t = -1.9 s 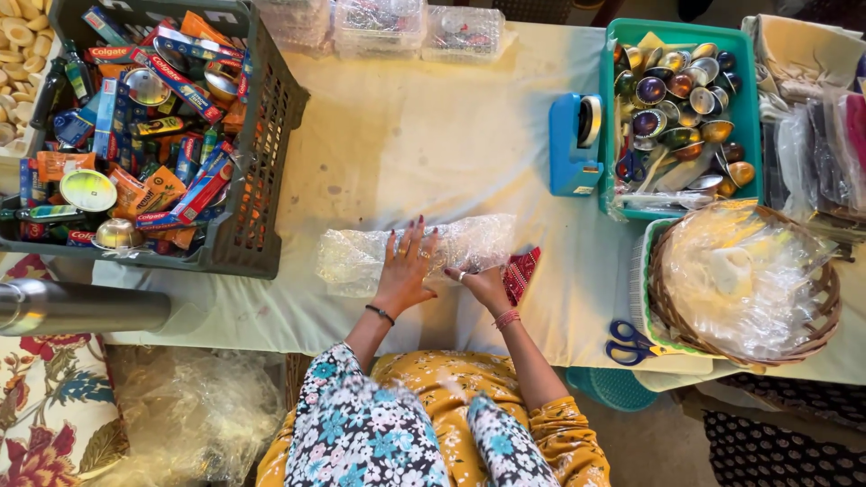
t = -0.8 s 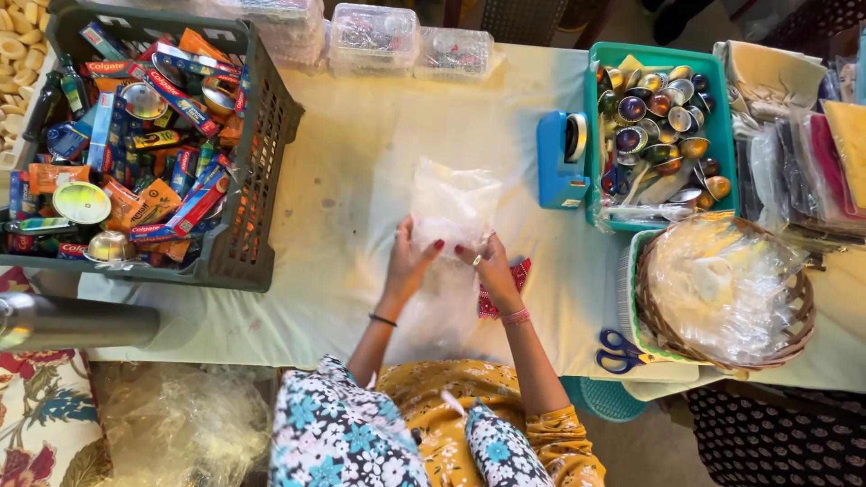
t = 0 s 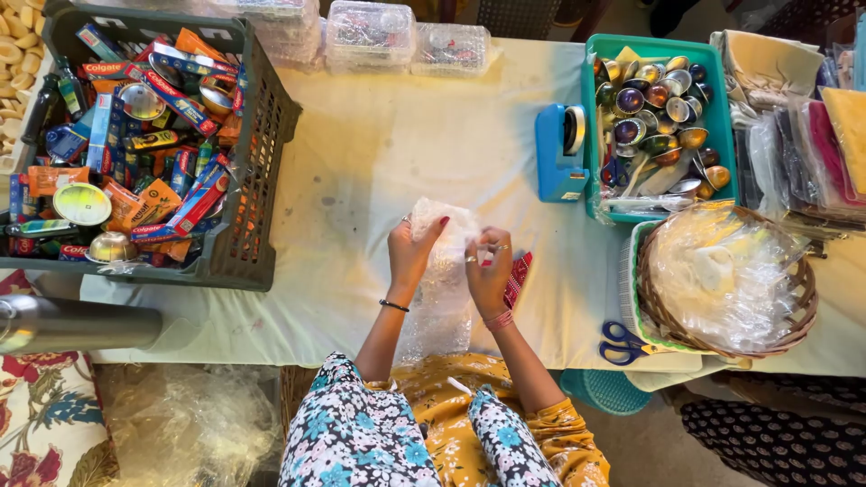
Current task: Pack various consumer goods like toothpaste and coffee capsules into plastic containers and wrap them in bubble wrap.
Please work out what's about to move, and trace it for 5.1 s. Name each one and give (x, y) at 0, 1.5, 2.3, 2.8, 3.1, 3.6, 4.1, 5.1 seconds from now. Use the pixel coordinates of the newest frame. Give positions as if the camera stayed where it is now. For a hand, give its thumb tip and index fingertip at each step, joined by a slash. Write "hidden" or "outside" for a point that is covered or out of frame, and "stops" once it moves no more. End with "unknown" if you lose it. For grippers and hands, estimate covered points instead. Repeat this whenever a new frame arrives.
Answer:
bubble-wrapped plastic container: (441, 264) (447, 275) (446, 275) (444, 269) (445, 270) (447, 274) (446, 278) (447, 281)
left hand: (446, 221)/(441, 221) (458, 244)/(438, 218) (454, 268)/(441, 224) (438, 258)/(429, 221) (436, 257)/(428, 223) (437, 257)/(428, 226) (445, 263)/(435, 230) (448, 254)/(446, 230)
right hand: (467, 243)/(483, 237) (475, 236)/(478, 222) (467, 243)/(469, 226) (459, 265)/(451, 258) (454, 273)/(451, 258) (449, 273)/(450, 240) (464, 249)/(460, 235) (467, 253)/(462, 238)

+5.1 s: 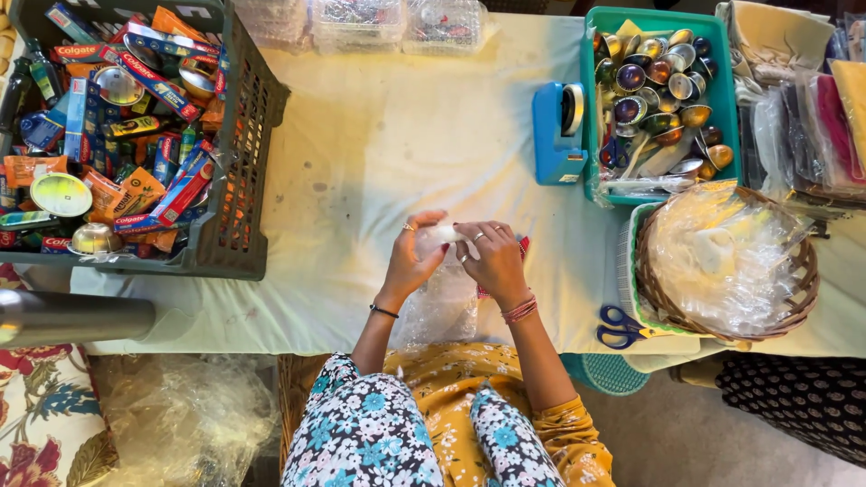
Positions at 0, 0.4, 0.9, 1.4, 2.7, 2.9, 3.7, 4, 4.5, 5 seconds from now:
left hand: (442, 245)/(440, 220) (446, 253)/(435, 219) (442, 252)/(433, 221) (447, 253)/(431, 236) (433, 233)/(426, 213) (431, 227)/(426, 220) (433, 236)/(433, 216) (433, 237)/(429, 215) (433, 244)/(422, 209) (433, 248)/(426, 220)
right hand: (461, 244)/(456, 229) (461, 244)/(456, 239) (466, 260)/(455, 244) (473, 276)/(456, 252) (447, 235)/(448, 215) (449, 233)/(448, 211) (449, 239)/(446, 219) (445, 239)/(442, 215) (445, 237)/(435, 220) (447, 246)/(437, 233)

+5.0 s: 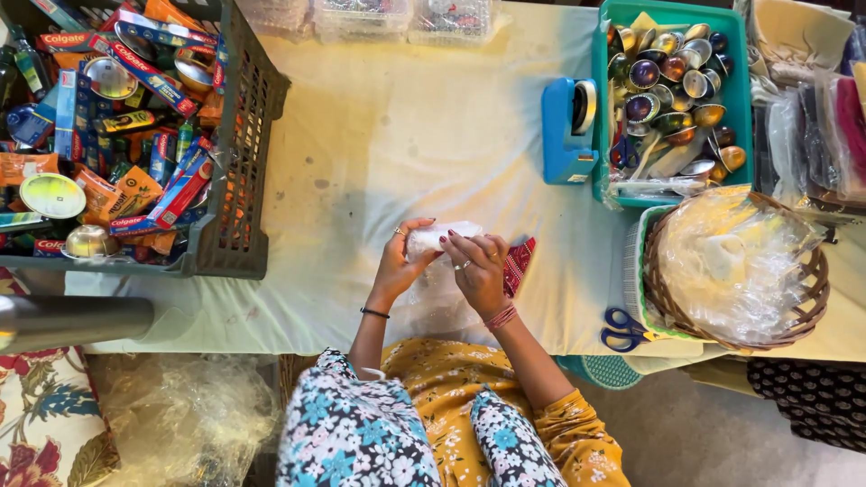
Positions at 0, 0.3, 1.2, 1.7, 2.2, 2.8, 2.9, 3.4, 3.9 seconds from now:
left hand: (438, 253)/(432, 225) (444, 261)/(431, 215) (445, 251)/(425, 237) (404, 230)/(398, 222) (423, 222)/(409, 218) (454, 240)/(432, 223) (457, 241)/(434, 222) stops
right hand: (453, 254)/(443, 241) (462, 273)/(451, 249) (483, 250)/(491, 226) (447, 281)/(451, 247) (537, 205)/(544, 195) (592, 148)/(590, 146) (597, 145)/(593, 142) (590, 163)/(586, 161) (589, 163)/(589, 167)

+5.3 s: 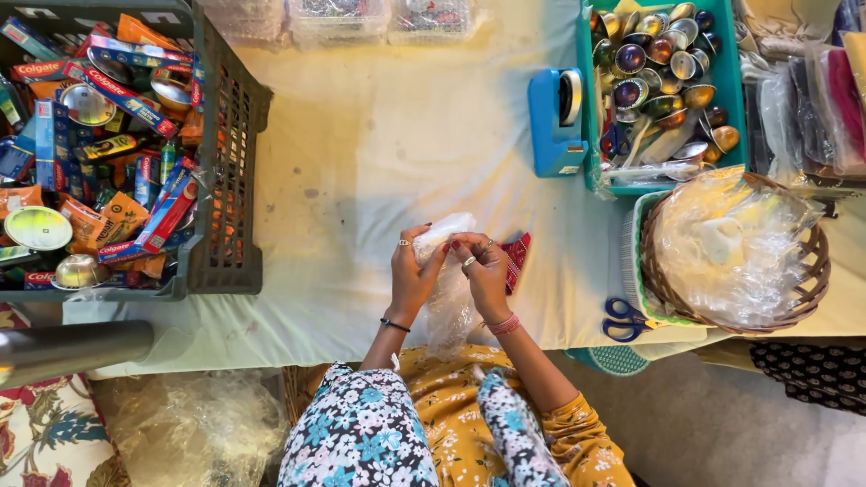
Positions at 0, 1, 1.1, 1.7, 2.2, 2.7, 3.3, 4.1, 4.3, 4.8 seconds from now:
bubble-wrapped plastic container: (447, 271) (442, 275) (442, 275) (421, 234) (439, 230) (422, 259) (439, 236) stops
left hand: (444, 246)/(427, 229) (430, 241)/(412, 245) (426, 241)/(410, 245) (378, 227)/(368, 224) (405, 266)/(402, 246) (411, 243)/(409, 236) (442, 244)/(442, 230) (362, 188)/(372, 178) (426, 234)/(417, 207) (438, 222)/(434, 213)
right hand: (458, 246)/(456, 241) (440, 255)/(458, 234) (435, 259)/(459, 236) (458, 260)/(457, 241) (457, 248)/(445, 242) (435, 291)/(438, 249) (456, 235)/(455, 227) (456, 217)/(456, 218) (458, 219)/(456, 218) (464, 221)/(476, 220)

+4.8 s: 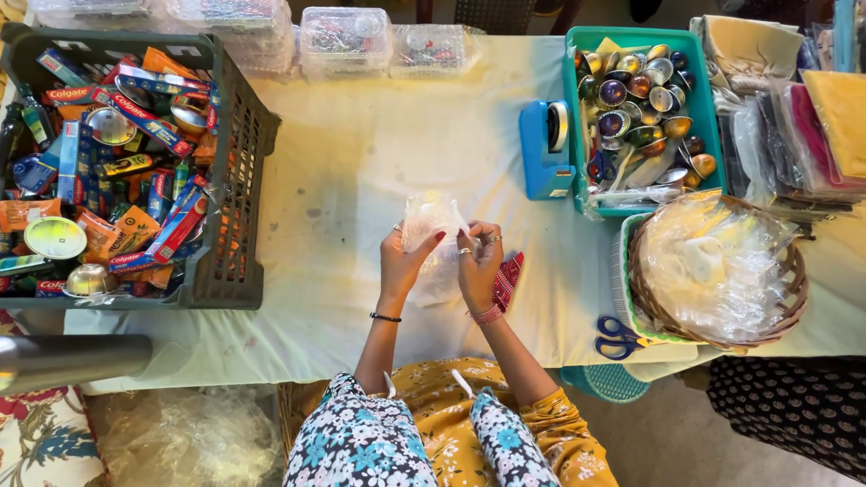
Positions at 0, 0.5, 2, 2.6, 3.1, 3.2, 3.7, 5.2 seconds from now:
left hand: (438, 233)/(434, 225) (422, 224)/(415, 216) (429, 235)/(423, 227) (443, 242)/(442, 222) (437, 235)/(433, 227) (437, 236)/(434, 228) (444, 241)/(442, 224) (429, 248)/(432, 236)
right hand: (462, 233)/(474, 232) (439, 240)/(453, 229) (433, 265)/(447, 203) (455, 238)/(464, 230) (457, 237)/(464, 230) (458, 237)/(462, 231) (462, 241)/(455, 233) (457, 241)/(450, 232)

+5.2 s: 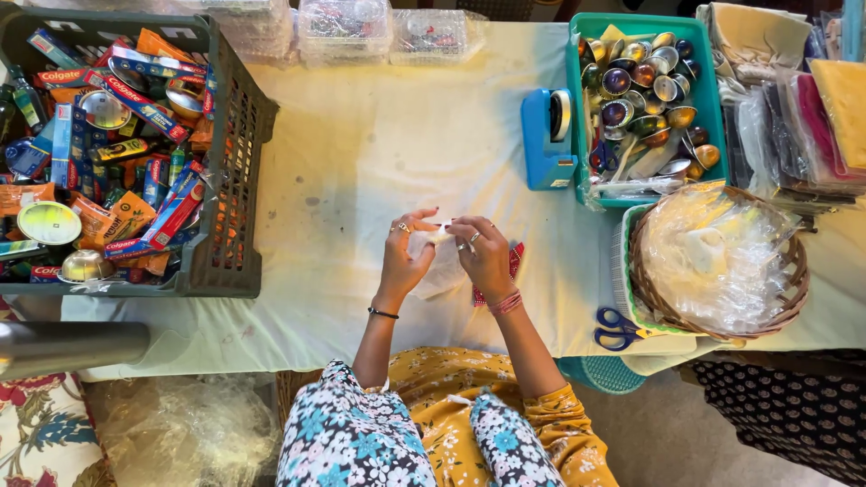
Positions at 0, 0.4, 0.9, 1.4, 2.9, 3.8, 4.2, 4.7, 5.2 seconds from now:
left hand: (429, 242)/(432, 231) (438, 246)/(442, 227) (427, 240)/(425, 212) (446, 244)/(437, 221) (434, 251)/(422, 227) stops
right hand: (458, 235)/(450, 226) (461, 238)/(456, 231) (453, 257)/(449, 241) (496, 243)/(491, 232) (566, 166)/(580, 163) (519, 212)/(532, 209) (452, 250)/(465, 240) (441, 249)/(456, 246) (438, 246)/(455, 247)

